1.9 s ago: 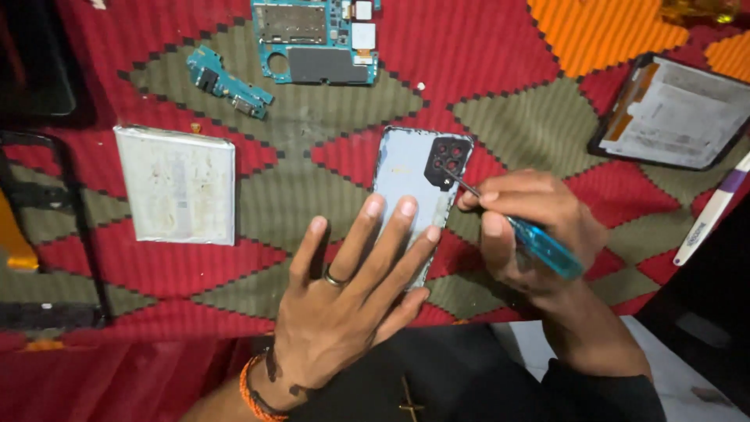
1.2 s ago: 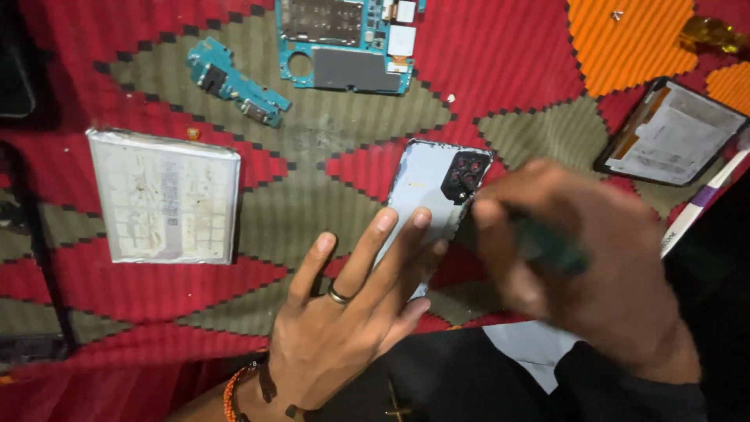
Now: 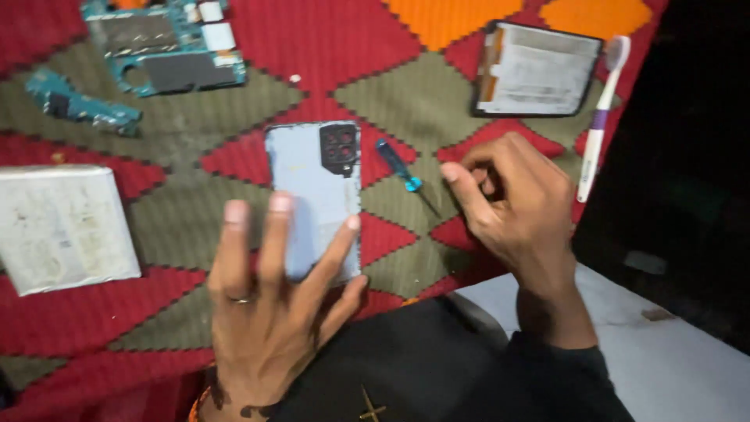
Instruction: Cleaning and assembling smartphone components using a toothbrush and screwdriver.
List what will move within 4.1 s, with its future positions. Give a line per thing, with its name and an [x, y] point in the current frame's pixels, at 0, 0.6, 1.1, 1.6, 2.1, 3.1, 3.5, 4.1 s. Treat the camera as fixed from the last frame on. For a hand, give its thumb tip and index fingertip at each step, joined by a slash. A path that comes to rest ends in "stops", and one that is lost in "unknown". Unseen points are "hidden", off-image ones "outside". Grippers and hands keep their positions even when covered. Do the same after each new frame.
phone back cover: [315, 202] [304, 181] [309, 186] [304, 200] [339, 264] [331, 299] [332, 304] [333, 307]
white and purple toothbrush: [600, 120] [616, 120] [468, 199] [493, 200] [425, 194] [415, 250] [407, 249] [409, 246]
left hand: [365, 278]/[351, 218] [354, 243]/[312, 178] [330, 218]/[271, 143] [334, 230]/[279, 189] [343, 281]/[275, 215] [326, 288]/[360, 250] [336, 299]/[355, 245] [339, 298]/[355, 235]
right hand: [445, 163]/[468, 179] [609, 148]/[619, 135] [449, 221]/[458, 204] [433, 216]/[435, 200] [383, 239]/[382, 215] [418, 274]/[419, 262] [420, 267]/[417, 267] [419, 268]/[420, 254]

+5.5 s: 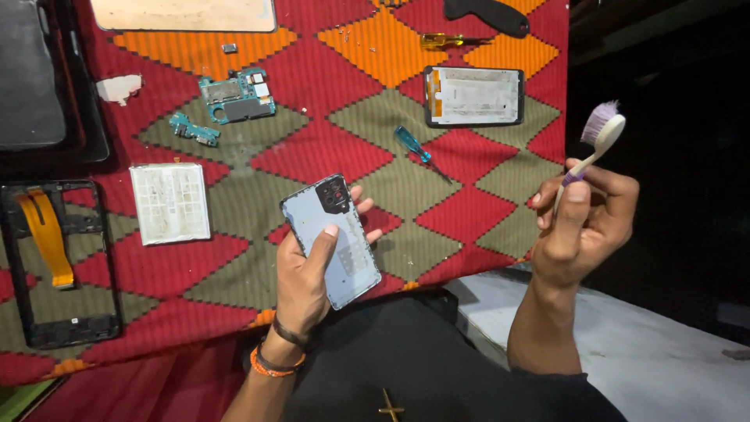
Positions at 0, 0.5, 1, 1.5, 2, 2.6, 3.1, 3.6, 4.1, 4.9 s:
phone back cover: [333, 241] [336, 240] [336, 243] [330, 236] [338, 231] [338, 230] [336, 228] [340, 224] [339, 228] [347, 227]
white and purple toothbrush: [577, 171] [472, 190] [415, 210] [387, 214] [383, 221] [391, 200] [385, 209] [388, 210] [381, 211] [395, 197]
left hand: [332, 226]/[346, 195] [337, 226]/[349, 195] [342, 228]/[343, 194] [335, 218]/[336, 188] [347, 219]/[343, 185] [350, 215]/[345, 190] [340, 215]/[332, 175] [352, 208]/[349, 181] [348, 215]/[328, 170] [360, 213]/[350, 182]
right hand: [579, 184]/[577, 176] [481, 203]/[479, 190] [423, 212]/[419, 203] [395, 214]/[392, 209] [393, 219]/[391, 216] [395, 216]/[393, 212] [394, 215]/[393, 212] [395, 214]/[395, 212] [390, 215]/[391, 211] [399, 211]/[399, 214]

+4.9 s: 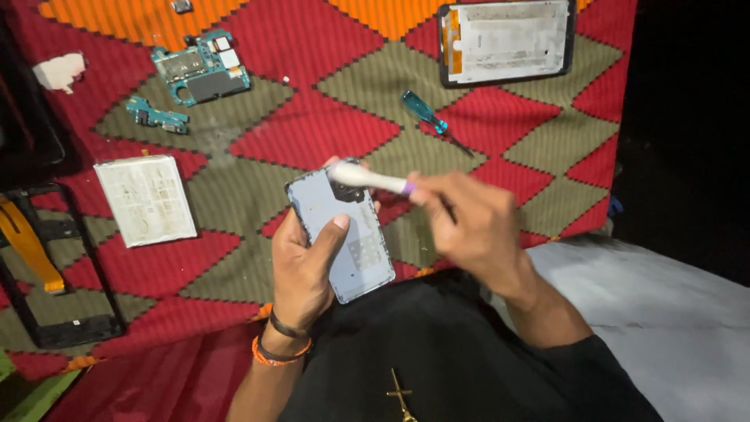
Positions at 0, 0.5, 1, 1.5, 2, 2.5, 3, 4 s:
phone back cover: [343, 230] [341, 232] [341, 231] [342, 233] [333, 237] [333, 237] [335, 238] [345, 202]
white and purple toothbrush: [402, 186] [402, 185] [401, 189] [395, 196] [402, 194] [407, 188] [396, 207] [424, 216]
left hand: [356, 215]/[345, 174] [349, 221]/[336, 178] [353, 218]/[338, 168] [354, 217]/[340, 174] [349, 211]/[340, 191] [339, 213]/[334, 197] [335, 224]/[331, 173] [320, 210]/[276, 162]
right hand: [408, 203]/[407, 206] [408, 204]/[407, 206] [405, 207]/[405, 210] [401, 211]/[401, 213] [407, 207]/[407, 211] [411, 202]/[415, 199] [407, 210]/[408, 206] [398, 231]/[407, 230]

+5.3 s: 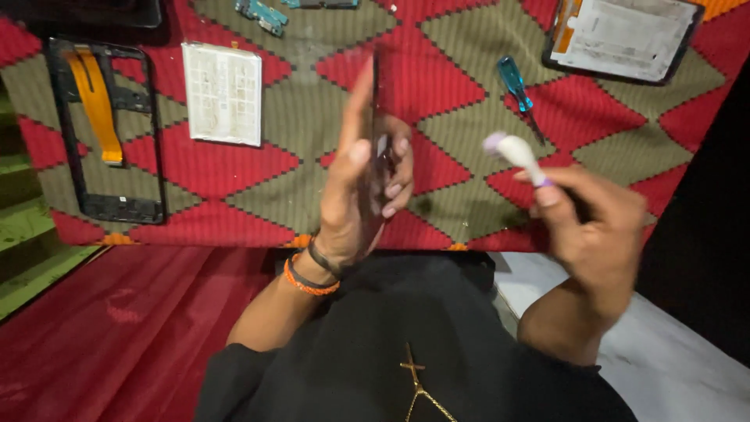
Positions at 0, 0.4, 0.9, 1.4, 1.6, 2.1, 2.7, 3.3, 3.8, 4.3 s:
phone back cover: [375, 141] [403, 120] [407, 136] [403, 135] [403, 136] [407, 140] [393, 158] [404, 161] stops
white and purple toothbrush: [539, 178] [449, 192] [447, 173] [446, 179] [454, 161] [462, 151] [451, 169] [463, 159] [485, 142] [478, 148]
left hand: [372, 150]/[370, 68] [370, 132]/[430, 98] [365, 130]/[428, 119] [362, 129]/[430, 111] [363, 134]/[414, 118] [367, 135]/[412, 120] [347, 127]/[422, 102] [360, 126]/[409, 86] [369, 126]/[430, 110] [366, 128]/[429, 102]
right hand: [536, 186]/[524, 176] [459, 197]/[466, 190] [460, 179]/[469, 167] [461, 179]/[467, 177] [472, 163]/[476, 164] [471, 156]/[479, 151] [461, 174]/[468, 166] [474, 168]/[482, 162] [485, 158]/[488, 155] [471, 168]/[479, 171]

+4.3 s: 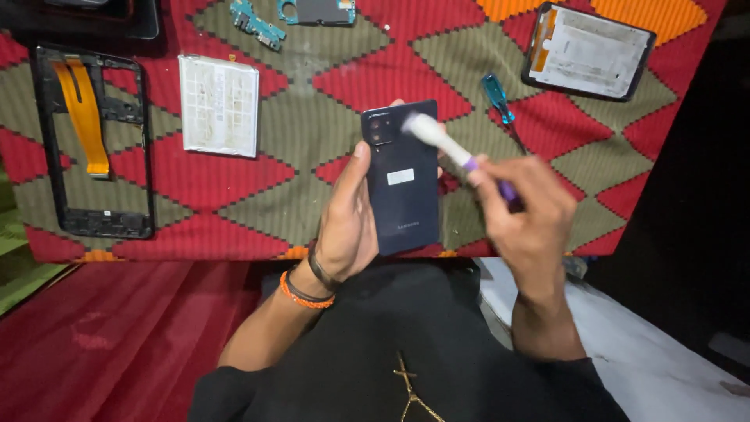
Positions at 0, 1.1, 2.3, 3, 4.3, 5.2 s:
phone back cover: [402, 177] [398, 188] [400, 191] [400, 198] stops
white and purple toothbrush: [466, 162] [446, 165] [459, 166] [430, 172] [473, 159] [455, 162]
left hand: [364, 144]/[421, 120] [367, 148]/[398, 104] [373, 156]/[400, 113] [376, 159]/[409, 121] [372, 163]/[404, 120] [377, 161]/[409, 123]
right hand: [460, 181]/[468, 183] [454, 175]/[461, 174] [458, 181]/[463, 173] [443, 183]/[445, 178] [480, 166]/[483, 162] [461, 170]/[468, 165]

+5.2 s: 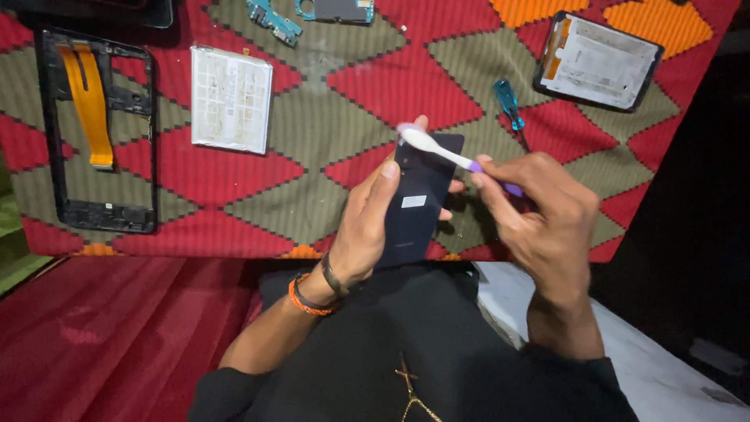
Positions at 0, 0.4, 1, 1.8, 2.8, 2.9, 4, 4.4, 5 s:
white and purple toothbrush: [469, 165] [466, 166] [472, 165] [450, 174] [455, 191] [458, 191] [478, 173] [462, 185] [471, 177]
left hand: [394, 162]/[423, 124] [393, 164]/[429, 136] [394, 163]/[431, 134] [396, 166]/[432, 138] [384, 159]/[422, 122] [385, 159]/[421, 120] [394, 156]/[431, 136] [391, 164]/[419, 120] [395, 163]/[422, 118]
right hand: [474, 174]/[481, 168] [470, 174]/[478, 171] [476, 176]/[481, 171] [456, 184]/[462, 177] [466, 195]/[471, 192] [468, 195]/[473, 192] [468, 189]/[478, 189] [473, 194]/[480, 184] [471, 196]/[476, 193]

